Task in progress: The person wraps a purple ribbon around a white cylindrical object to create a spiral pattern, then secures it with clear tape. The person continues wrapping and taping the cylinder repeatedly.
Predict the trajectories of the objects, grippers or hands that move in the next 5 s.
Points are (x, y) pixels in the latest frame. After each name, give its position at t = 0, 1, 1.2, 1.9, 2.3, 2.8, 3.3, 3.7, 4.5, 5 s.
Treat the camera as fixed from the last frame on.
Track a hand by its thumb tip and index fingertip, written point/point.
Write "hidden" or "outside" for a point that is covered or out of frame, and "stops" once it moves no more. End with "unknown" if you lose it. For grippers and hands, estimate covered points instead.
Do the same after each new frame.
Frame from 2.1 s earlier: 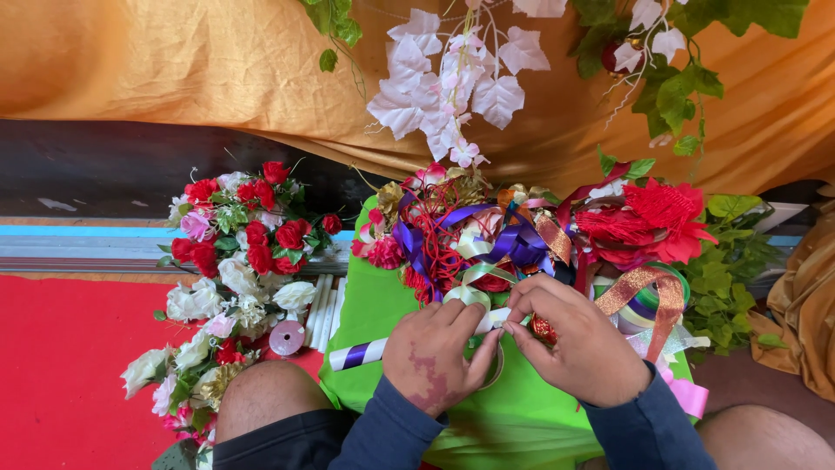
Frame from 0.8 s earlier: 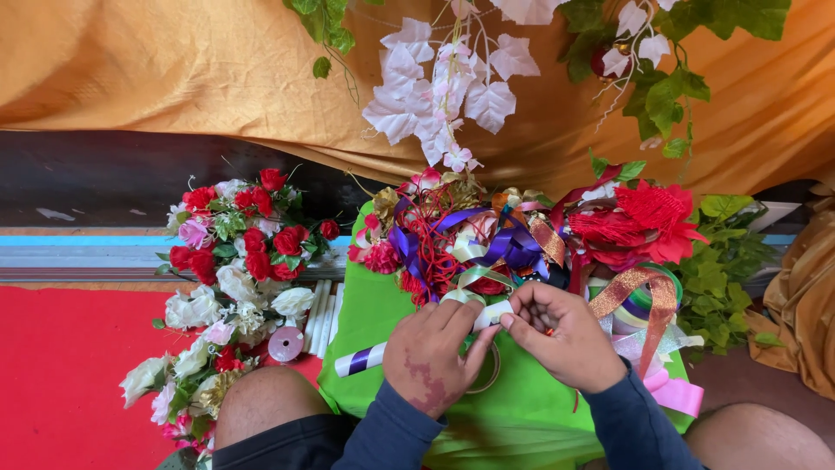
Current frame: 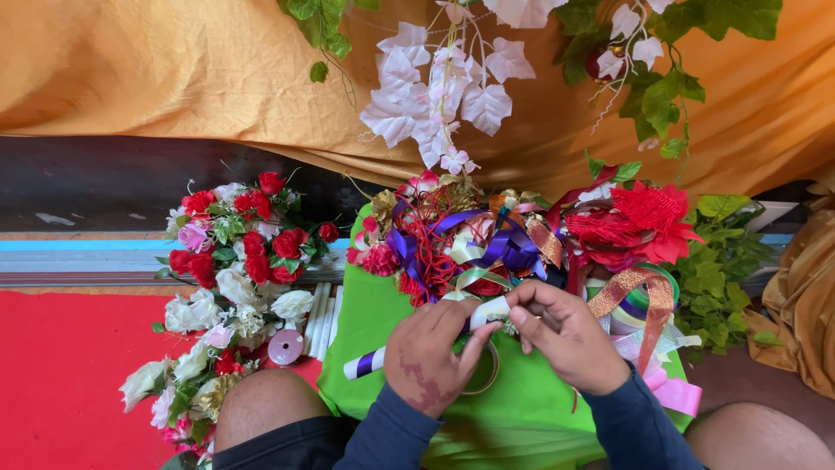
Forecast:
white tube with purple spiral stripes: (428, 339) (434, 331) (439, 331) (451, 339) (454, 341) (475, 311) (471, 331) (495, 327) stops
left hand: (498, 326)/(481, 310) (480, 324)/(478, 301) (486, 324)/(482, 298) (440, 305)/(468, 306) (433, 304)/(478, 315) (465, 314)/(471, 292) (464, 315)/(484, 301) (488, 334)/(502, 325) (487, 336)/(495, 317) (484, 335)/(492, 316)
right hand: (512, 314)/(505, 310) (518, 308)/(505, 311) (507, 321)/(512, 316) (485, 343)/(484, 343) (457, 381)/(458, 371) (468, 354)/(492, 334) (506, 329)/(514, 312) (547, 303)/(541, 282) (542, 305)/(542, 304) (545, 306)/(541, 300)

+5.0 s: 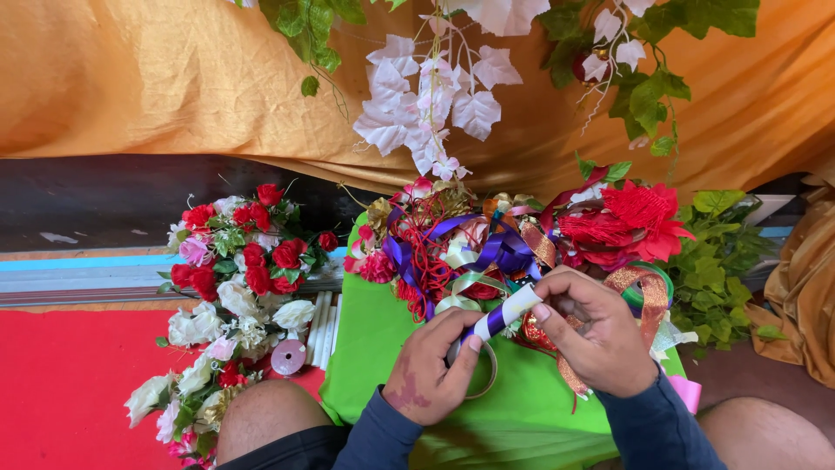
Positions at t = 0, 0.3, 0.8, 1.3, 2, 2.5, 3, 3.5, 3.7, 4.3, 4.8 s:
white tube with purple spiral stripes: (485, 328) (486, 326) (484, 323) (453, 306) (398, 306) (400, 312) (379, 306) (377, 306) (376, 305) (385, 308) (385, 308)
left hand: (478, 337)/(486, 319) (479, 337)/(486, 318) (480, 335)/(486, 315) (441, 308)/(456, 291) (377, 282)/(407, 271) (389, 287)/(412, 289) (352, 282)/(395, 271) (347, 283)/(390, 274) (348, 283)/(392, 271) (367, 283)/(394, 286) (369, 284)/(396, 287)
right hand: (537, 307)/(534, 301) (539, 301)/(533, 300) (529, 311)/(535, 297) (535, 302)/(545, 256) (478, 404)/(474, 390) (607, 273)/(611, 251) (549, 285)/(545, 275) (474, 342)/(474, 331) (510, 310)/(503, 300) (537, 329)/(530, 325) (524, 331)/(517, 317)

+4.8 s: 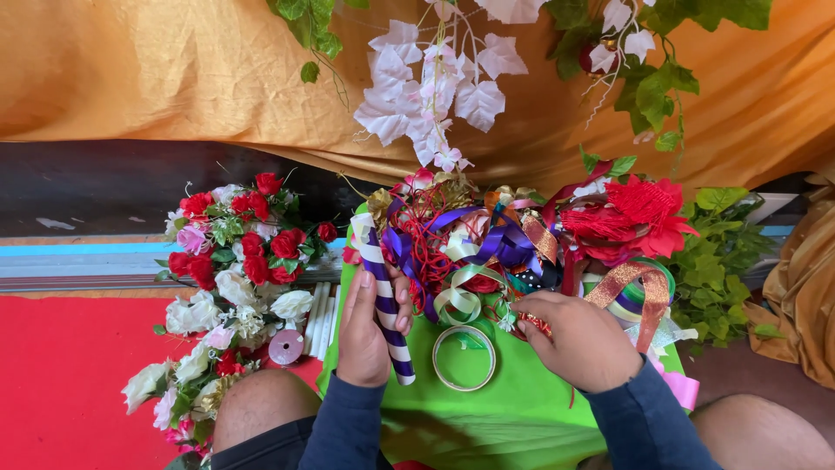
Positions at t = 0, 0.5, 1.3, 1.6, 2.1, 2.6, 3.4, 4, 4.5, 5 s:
white tube with purple spiral stripes: (384, 298) (385, 298) (366, 289) (362, 287) (370, 287) (393, 303) (403, 303) (430, 315) (431, 322) (442, 328)
purple ribbon strip with taped ends: (398, 252) (398, 252) (398, 252) (392, 244) (415, 191) (437, 302) (565, 361) (552, 402) (573, 370) (565, 371)
left hand: (368, 274)/(395, 277) (363, 272)/(399, 272) (348, 262)/(381, 262) (349, 260)/(375, 260) (372, 264)/(388, 262) (441, 320)/(432, 277) (425, 287)/(435, 285) (419, 287)/(453, 296) (418, 288)/(458, 296) (435, 298)/(468, 304)
right hand: (523, 323)/(516, 310) (521, 318)/(509, 307) (454, 295)/(441, 276) (409, 255)/(398, 251) (454, 202)/(462, 183) (493, 289)/(498, 279) (767, 429)/(753, 406) (620, 323)/(614, 311) (564, 313)/(555, 303) (547, 317)/(539, 303)

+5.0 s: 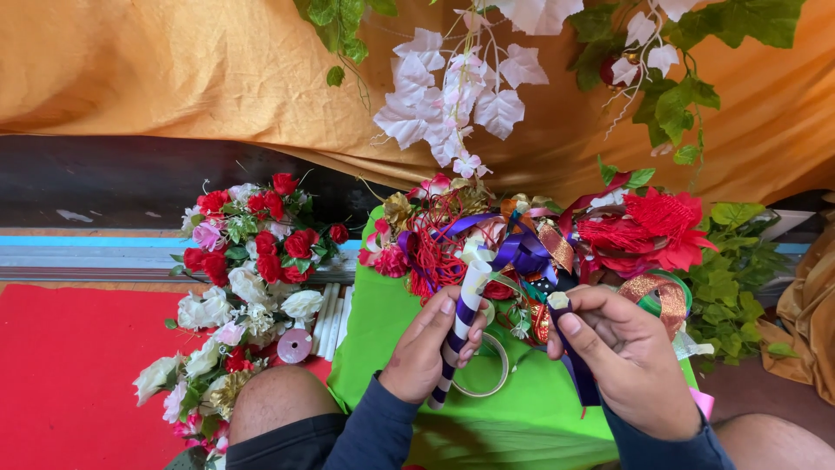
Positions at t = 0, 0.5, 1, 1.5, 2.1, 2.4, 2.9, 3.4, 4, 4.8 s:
white tube with purple spiral stripes: (459, 332) (465, 328) (470, 342) (468, 338) (471, 347) (473, 347) (472, 354) (471, 356) (472, 356) (473, 341)
purple ribbon strip with taped ends: (583, 379) (592, 404) (548, 379) (576, 401) (498, 319) (495, 321) (493, 325) (491, 326) (491, 327) (536, 374)
left hand: (453, 301)/(485, 309) (469, 315)/(485, 306) (486, 329)/(492, 315) (472, 315)/(491, 313) (484, 325)/(496, 320) (480, 322)/(496, 316) (475, 317)/(503, 290) (475, 316)/(503, 293) (477, 317)/(507, 302) (496, 325)/(489, 316)
right hand: (565, 324)/(557, 310) (611, 348)/(599, 336) (521, 336)/(525, 328) (579, 372)/(580, 356) (506, 330)/(510, 318) (504, 333)/(509, 323) (500, 335)/(502, 339) (498, 336)/(509, 347) (499, 336)/(509, 345) (511, 329)/(516, 327)

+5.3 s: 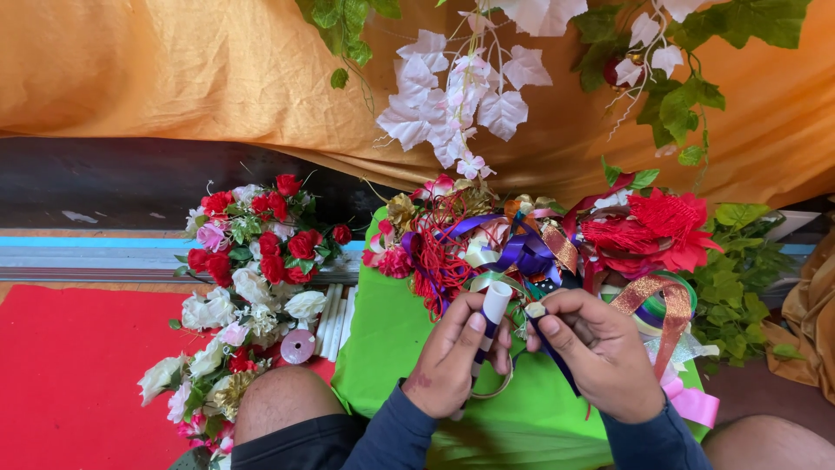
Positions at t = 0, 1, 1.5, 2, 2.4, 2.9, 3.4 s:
purple ribbon strip with taped ends: (564, 368) (554, 389) (558, 393) (565, 376) (501, 331) stops
left hand: (482, 318)/(504, 314) (496, 333)/(515, 310) (491, 320)/(515, 318) (480, 316)/(499, 322) (485, 321)/(510, 321) (495, 321)/(515, 315) (495, 321)/(514, 316)
right hand: (543, 324)/(541, 320) (510, 332)/(519, 328) (508, 334)/(517, 328) (534, 324)/(535, 315) (504, 340)/(513, 321) (503, 334)/(517, 325) (503, 333)/(516, 328)

